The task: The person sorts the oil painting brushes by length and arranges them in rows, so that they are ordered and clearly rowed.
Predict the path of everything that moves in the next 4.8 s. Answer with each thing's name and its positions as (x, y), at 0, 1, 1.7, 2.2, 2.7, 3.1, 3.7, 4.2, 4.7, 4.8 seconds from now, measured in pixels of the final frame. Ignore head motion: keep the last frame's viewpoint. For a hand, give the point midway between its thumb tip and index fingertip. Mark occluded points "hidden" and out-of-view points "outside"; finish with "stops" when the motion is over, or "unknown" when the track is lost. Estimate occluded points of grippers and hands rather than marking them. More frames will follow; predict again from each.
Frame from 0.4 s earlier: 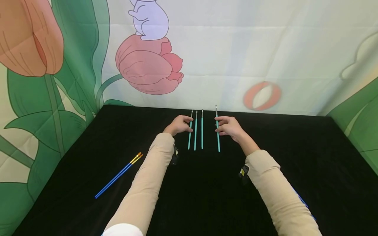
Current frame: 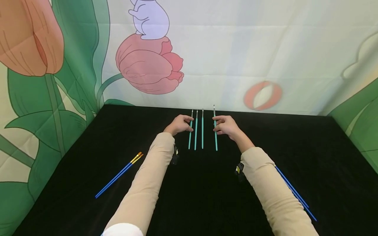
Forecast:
left hand: (193, 124) (193, 124) (190, 121) (189, 121) (191, 121) (190, 124) (187, 130) (184, 136) (178, 139) (178, 141)
right hand: (212, 123) (207, 123) (206, 123) (207, 125) (214, 125) (220, 129) (229, 136) (241, 142) (250, 149) (250, 151)

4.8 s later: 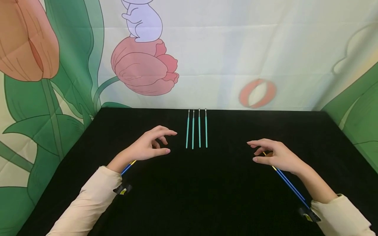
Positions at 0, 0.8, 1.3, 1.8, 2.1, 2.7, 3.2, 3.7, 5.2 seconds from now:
blue paintbrush with gold ferrule: (117, 175) (117, 175) (117, 175) (117, 175) (117, 175) (117, 175) (117, 175) (118, 173) (117, 162)
left hand: (174, 141) (164, 148) (158, 150) (151, 153) (148, 155) (138, 162) (130, 165) (129, 165) (127, 155)
right hand: (245, 148) (252, 158) (256, 161) (264, 164) (267, 165) (271, 166) (274, 168) stops

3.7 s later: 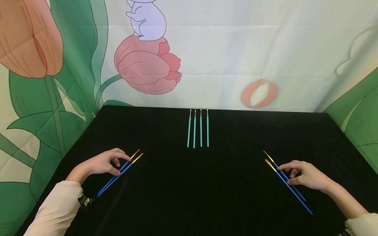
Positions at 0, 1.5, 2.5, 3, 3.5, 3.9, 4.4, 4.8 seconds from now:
blue paintbrush with gold ferrule: (119, 171) (118, 160) (124, 154) (134, 153) (141, 155) (147, 157) (155, 159) (160, 160)
blue paintbrush with gold ferrule: (285, 175) (287, 172) (281, 169) (278, 166) stops
left hand: (131, 163) (128, 153) (134, 149) (142, 149) (148, 150) (153, 151) (161, 153) (165, 154)
right hand: (275, 170) (277, 168) (272, 165) (267, 162) (265, 160) stops

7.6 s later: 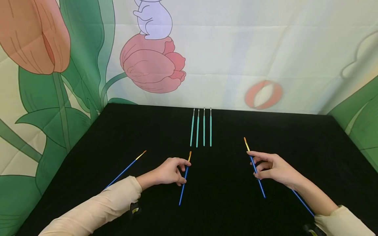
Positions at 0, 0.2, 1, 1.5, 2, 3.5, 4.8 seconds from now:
blue paintbrush with gold ferrule: (255, 167) (250, 168) (231, 168) (224, 169) (217, 173) (199, 176) (194, 177)
right hand: (246, 160) (242, 160) (226, 161) (220, 162) (213, 166) (196, 168) (203, 167)

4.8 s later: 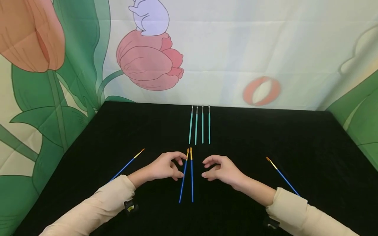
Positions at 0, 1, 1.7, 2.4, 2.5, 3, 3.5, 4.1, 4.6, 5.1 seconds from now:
blue paintbrush with gold ferrule: (122, 170) (122, 170) (122, 170) (122, 170) (122, 170) (122, 170) (122, 170) (122, 170) (123, 168) (128, 162)
left hand: (186, 163) (174, 161) (160, 159) (146, 161) (145, 162) (139, 161) (138, 165) (134, 162) (134, 161) (137, 154)
right hand: (202, 165) (221, 164) (243, 163) (260, 169) (262, 170) (267, 172) (269, 173) (275, 170) (279, 167) (274, 161)

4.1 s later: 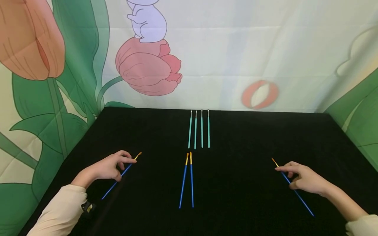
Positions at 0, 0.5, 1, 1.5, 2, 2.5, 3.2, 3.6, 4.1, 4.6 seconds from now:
blue paintbrush with gold ferrule: (122, 175) (122, 173) (127, 167) (134, 164) (141, 160) (146, 159) (154, 157) (160, 159) (169, 162) (175, 164)
blue paintbrush with gold ferrule: (293, 187) (295, 185) (288, 181) (283, 180) (278, 179) (276, 178) (270, 177) (266, 175) (263, 174) (261, 175)
left hand: (133, 167) (133, 166) (136, 159) (143, 156) (148, 152) (153, 150) (160, 147) (166, 149) (173, 151) (179, 153)
right hand: (275, 173) (279, 170) (274, 164) (270, 162) (267, 161) (265, 160) (259, 159) (256, 158) (253, 158) (252, 158)

